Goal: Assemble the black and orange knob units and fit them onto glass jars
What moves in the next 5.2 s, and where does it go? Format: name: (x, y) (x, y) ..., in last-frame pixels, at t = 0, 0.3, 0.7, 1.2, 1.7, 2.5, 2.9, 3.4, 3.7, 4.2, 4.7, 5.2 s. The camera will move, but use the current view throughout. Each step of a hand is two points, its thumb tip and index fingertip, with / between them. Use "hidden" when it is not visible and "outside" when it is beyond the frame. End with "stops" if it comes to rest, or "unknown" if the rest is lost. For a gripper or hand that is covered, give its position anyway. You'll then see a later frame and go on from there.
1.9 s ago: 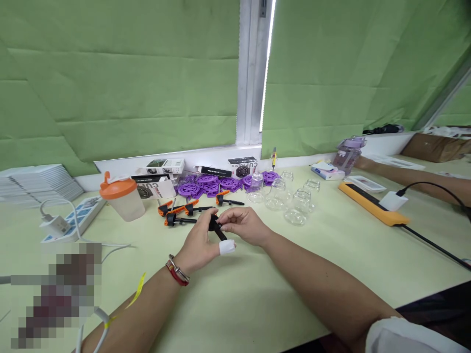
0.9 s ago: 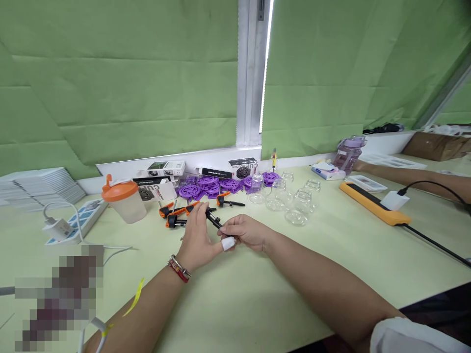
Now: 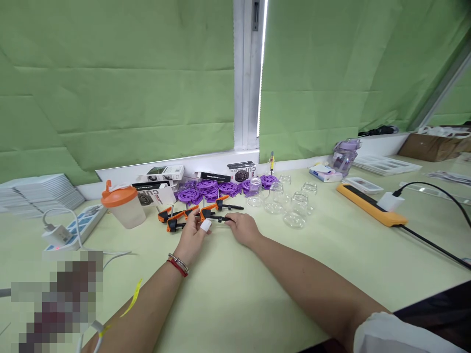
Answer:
black and orange knob unit: (175, 226) (175, 226) (175, 226) (175, 226) (175, 226) (175, 226) (175, 226) (181, 224) (181, 225) (176, 211) (199, 221) (208, 226)
clear glass jar: (296, 213) (296, 213) (296, 213) (296, 213) (296, 213) (296, 213) (296, 213) (296, 213) (298, 211) (284, 205) (246, 224) (245, 226)
left hand: (209, 218)/(203, 209) (209, 223)/(202, 212) (211, 232)/(210, 222) (223, 243)/(225, 229) (227, 248)/(231, 228) (228, 243)/(229, 225) (221, 240)/(224, 227) (175, 219)/(163, 218) (178, 219)/(169, 212) (174, 208)/(170, 207) (196, 219)/(193, 221) (204, 222)/(202, 222)
right hand: (227, 221)/(224, 221) (226, 216)/(222, 214) (224, 218)/(224, 216) (231, 230)/(234, 230) (231, 229)/(234, 231) (235, 224)/(239, 227) (241, 222)/(243, 225) (273, 215)/(281, 206) (288, 212)/(313, 207) (274, 216)/(290, 201) (260, 232)/(247, 208) (256, 236)/(247, 212)

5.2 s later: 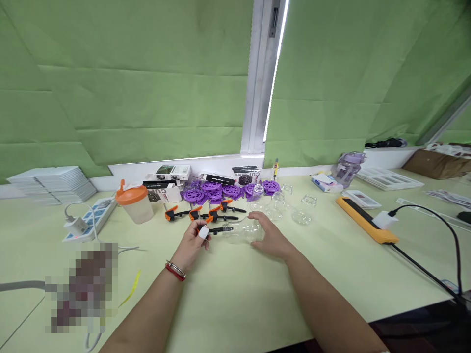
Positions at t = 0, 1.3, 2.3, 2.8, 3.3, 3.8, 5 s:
clear glass jar: (246, 231) (241, 236) (241, 237) (240, 237) (238, 233) stops
left hand: (209, 226)/(207, 225) (220, 238)/(218, 230) (218, 238)/(217, 228) (219, 239)/(217, 226) (218, 238)/(215, 224) (220, 239)/(218, 226) (213, 238)/(217, 226)
right hand: (255, 241)/(249, 218) (246, 251)/(246, 221) (254, 252)/(247, 222) (255, 225)/(244, 226) (250, 236)/(246, 217) (253, 225)/(245, 215) (250, 232)/(243, 221)

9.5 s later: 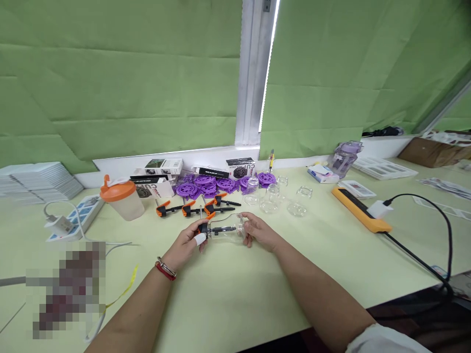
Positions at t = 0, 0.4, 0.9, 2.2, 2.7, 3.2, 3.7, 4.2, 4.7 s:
black and orange knob unit: (213, 229) (212, 229) (212, 229) (212, 229) (200, 226) (139, 216) stops
clear glass jar: (229, 229) (229, 229) (229, 229) (229, 230) (219, 239) (149, 229) stops
left hand: (206, 233)/(209, 221) (206, 233)/(208, 220) (206, 232)/(207, 223) (205, 232)/(208, 223) (213, 233)/(205, 216) (154, 218)/(139, 214) (156, 221)/(122, 211) (194, 220)/(191, 199) (186, 218)/(189, 204)
right hand: (242, 224)/(237, 217) (241, 231)/(238, 211) (241, 238)/(238, 212) (240, 233)/(237, 218) (229, 246)/(221, 225) (229, 235)/(229, 218) (272, 204)/(283, 197) (267, 208)/(283, 197) (262, 211)/(278, 199)

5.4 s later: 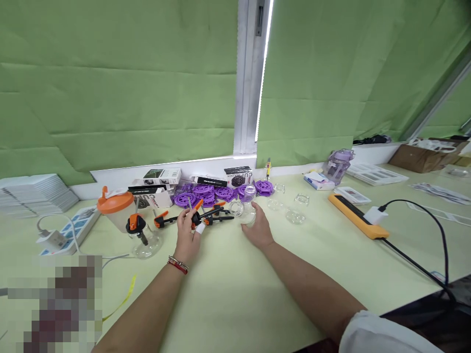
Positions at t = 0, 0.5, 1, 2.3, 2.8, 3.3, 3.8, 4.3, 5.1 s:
black and orange knob unit: (202, 216) (206, 221) (214, 227) (217, 231) (217, 231) (217, 232) (214, 233) stops
clear glass jar: (244, 212) (238, 219) (231, 226) (234, 227) (235, 230) (235, 232) (232, 232) (229, 233) (227, 234)
left hand: (200, 224)/(197, 209) (205, 230)/(201, 216) (214, 237)/(210, 221) (216, 241)/(211, 224) (216, 242)/(213, 225) (217, 242)/(212, 225) (201, 224)/(208, 226) (202, 222)/(203, 236) (202, 224)/(202, 236)
right hand: (245, 224)/(253, 203) (253, 226)/(247, 207) (247, 232)/(236, 216) (245, 232)/(242, 214) (247, 222)/(240, 216) (244, 222)/(239, 217) (242, 233)/(238, 216) (238, 242)/(235, 218) (240, 225)/(232, 222)

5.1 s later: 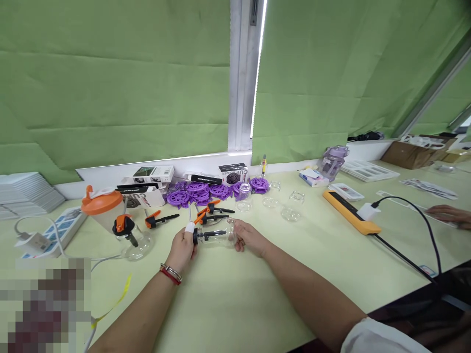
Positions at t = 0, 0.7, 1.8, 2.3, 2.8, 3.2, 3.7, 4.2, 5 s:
right hand: (234, 224)/(227, 221) (234, 232)/(228, 219) stops

